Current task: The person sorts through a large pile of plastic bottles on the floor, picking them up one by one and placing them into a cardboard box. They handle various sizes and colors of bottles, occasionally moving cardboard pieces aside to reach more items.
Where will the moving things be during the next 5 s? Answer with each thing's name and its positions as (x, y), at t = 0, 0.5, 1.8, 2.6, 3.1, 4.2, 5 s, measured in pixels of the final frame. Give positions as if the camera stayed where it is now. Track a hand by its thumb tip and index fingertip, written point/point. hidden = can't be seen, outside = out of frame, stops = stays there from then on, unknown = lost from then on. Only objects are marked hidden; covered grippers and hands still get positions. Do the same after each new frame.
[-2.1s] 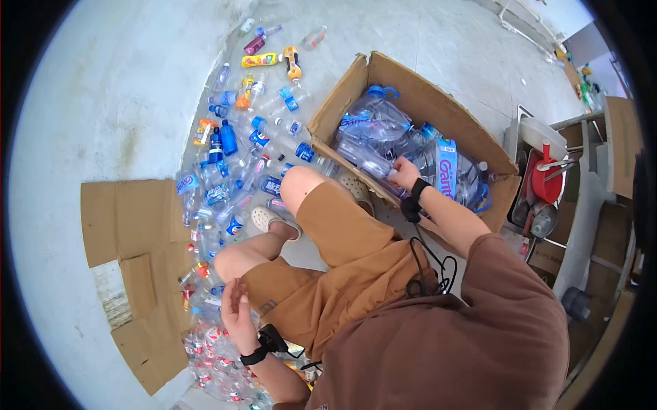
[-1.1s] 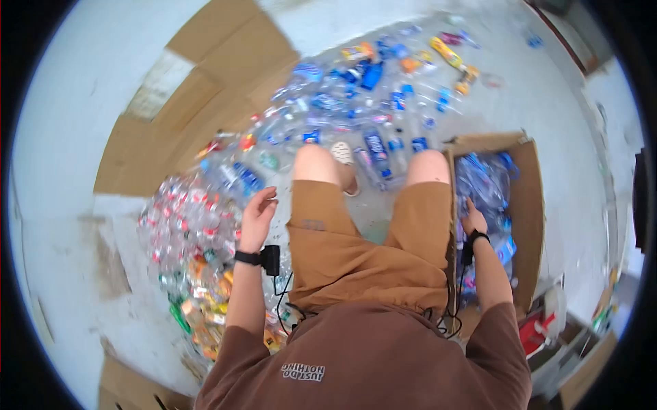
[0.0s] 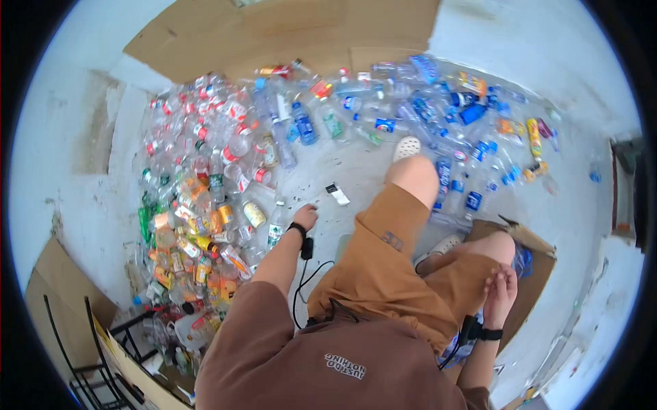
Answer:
clear bottle with pale green label: (331, 121) (331, 121) (223, 230) hidden hidden hidden hidden
small clear bottle with lime label: (368, 134) (368, 134) (368, 134) (368, 134) (368, 134) (345, 173) hidden
left hand: (314, 215)/(315, 207) (345, 137)/(342, 149) (224, 245)/(225, 245) (297, 226)/(299, 220) (314, 201)/(315, 198) (338, 169)/(340, 164) (279, 189)/(282, 172)
right hand: (502, 274)/(504, 265) (483, 242)/(484, 235) (475, 251)/(474, 241) (482, 264)/(482, 255) (487, 258)/(487, 248) (487, 243)/(487, 235) (491, 263)/(491, 254)

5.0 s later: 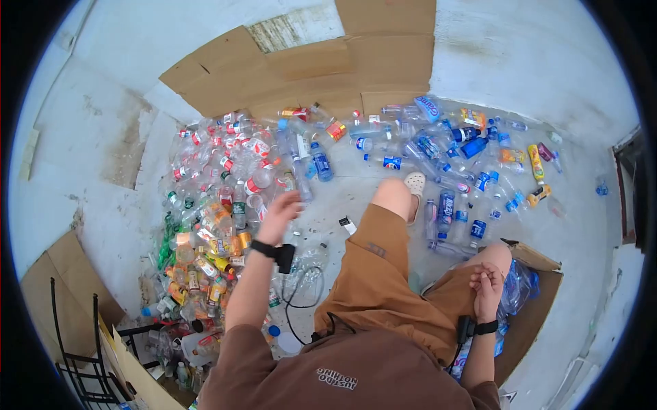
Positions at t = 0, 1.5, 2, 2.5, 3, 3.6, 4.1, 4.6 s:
clear bottle with pink and white label: (431, 217) (431, 217) (468, 200) (509, 247) (505, 335) (507, 329) (509, 324) (509, 324)
left hand: (296, 207)/(299, 194) (430, 240)/(435, 229) (468, 223)/(473, 215) (479, 239)/(494, 217) (450, 232)/(458, 221) (449, 229)/(455, 220) (482, 193)/(488, 190) (426, 248)/(434, 250)
right hand: (485, 273)/(485, 264) (519, 217)/(515, 213) (517, 222)/(513, 217) (546, 290)/(548, 285) (505, 339)/(500, 339) (521, 318)/(522, 315) (527, 239)/(525, 233) (531, 231)/(527, 228)

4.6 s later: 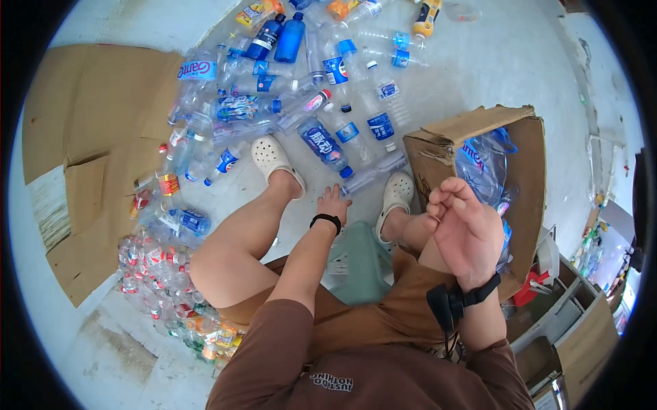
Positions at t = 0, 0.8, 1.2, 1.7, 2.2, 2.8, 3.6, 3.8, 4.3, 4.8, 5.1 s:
tall clear bluish bottle: (374, 172) (375, 194) (372, 224) (526, 256) (507, 237) (508, 196) (497, 175) hidden hidden hidden hidden
left hand: (339, 213)/(350, 201) (360, 223)/(369, 209) (338, 296)/(345, 278) (349, 360)/(357, 345) (297, 352)/(287, 332) (290, 355)/(281, 338) (279, 351)/(269, 334) (237, 350)/(221, 335) (232, 315)/(223, 305) (255, 277)/(252, 268) (234, 246)/(222, 239)
right hand: (460, 200)/(448, 186) (444, 217)/(436, 202) (394, 269)/(383, 248) (503, 331)/(508, 298) (489, 279)/(502, 266) (496, 228)/(515, 218) (507, 209)/(521, 197) (509, 246)/(511, 233) (449, 321)/(444, 303) (328, 256)/(321, 237) (323, 215)/(319, 206)

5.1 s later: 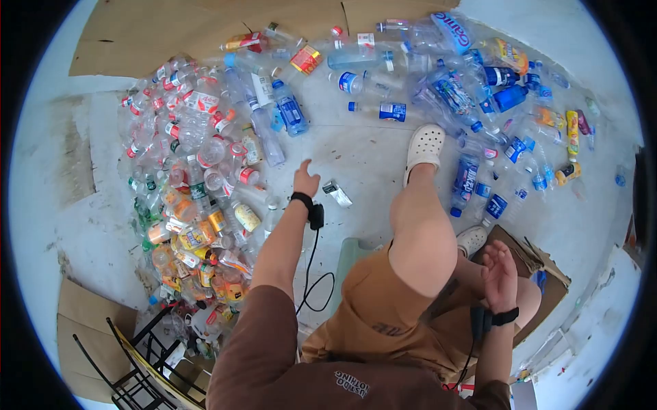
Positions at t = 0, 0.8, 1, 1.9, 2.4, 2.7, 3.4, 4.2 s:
blue Mizone drink bottle: (289, 110) (316, 145) (320, 166) (536, 361) (483, 331) stops
left hand: (316, 176)/(309, 157) (332, 167)/(327, 157) (324, 200)/(325, 189) (432, 392)/(452, 367) (413, 365)/(431, 344) (386, 338)/(400, 317) (355, 215)/(356, 197) (358, 116)/(348, 95)
right hand: (503, 252)/(498, 242) (492, 238)/(488, 230) (499, 268)/(497, 256) (511, 384)/(515, 377) (463, 346)/(468, 342) (461, 344)/(467, 341) (536, 348)/(539, 335) (496, 237)/(485, 236)

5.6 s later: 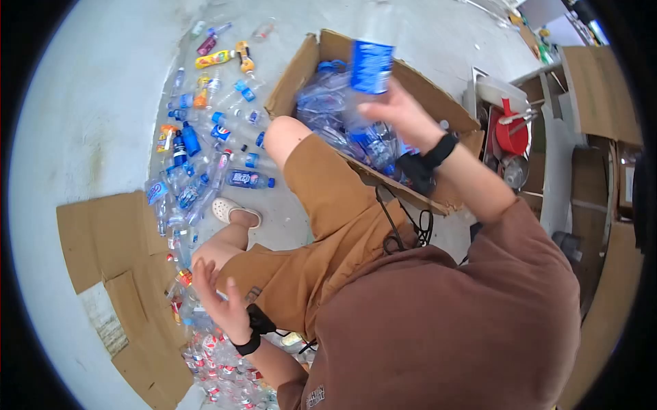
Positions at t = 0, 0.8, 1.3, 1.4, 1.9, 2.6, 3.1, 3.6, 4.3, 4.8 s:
clear Pepsi bottle with blue cap: (372, 67) (418, 182) (422, 184) (422, 184) hidden hidden hidden hidden hidden hidden
large clear crumpled bottle: hidden hidden hidden hidden hidden (310, 303) (310, 303) (304, 319) stops
pale green plastic stool: (335, 235) (335, 235) (335, 235) (335, 235) (335, 235) (335, 235) (335, 235) (335, 235) (351, 212) (310, 235)
left hand: (231, 281)/(205, 261) (222, 285)/(205, 271) (211, 310)/(195, 301) (213, 312)/(198, 304) (271, 318)/(264, 315) (320, 309)/(319, 306) (304, 292)/(299, 290) (313, 315)/(309, 315) (298, 271)/(296, 263) (267, 280)/(270, 274)
right hand: (362, 107)/(362, 81) (436, 195)/(432, 179) (423, 145)/(421, 139) (407, 125)/(402, 120) (274, 156)/(262, 148) (246, 208)/(239, 202) (249, 222)/(243, 213) (252, 233)/(247, 225) (226, 217)/(223, 216) (210, 187)/(211, 188)

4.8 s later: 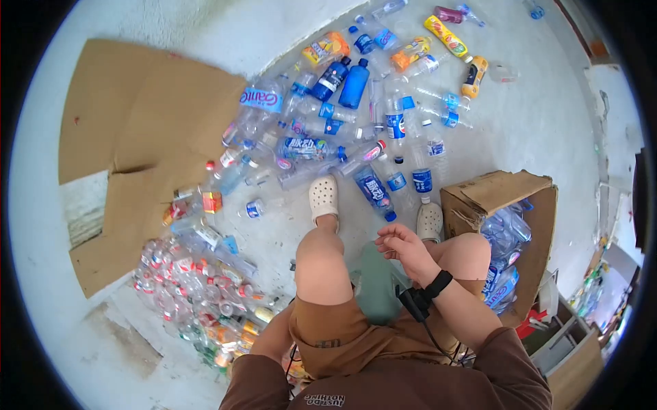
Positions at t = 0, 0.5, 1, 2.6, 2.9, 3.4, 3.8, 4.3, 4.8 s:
clear bottle with blue and white label: (257, 208) (257, 208) (257, 208) (257, 208) (257, 208) (257, 208) (257, 208) (224, 229) (298, 348)
pale green plastic stool: (377, 284) (366, 289) (350, 297) (350, 297) (350, 297) hidden hidden hidden hidden
right hand: (387, 239)/(381, 234) (403, 270)/(398, 259) (528, 294)/(529, 286) (515, 304)/(510, 301) (500, 267)/(495, 255) (438, 269)/(432, 255) (454, 270)/(450, 254) (429, 266)/(423, 251) (366, 374)/(361, 343)

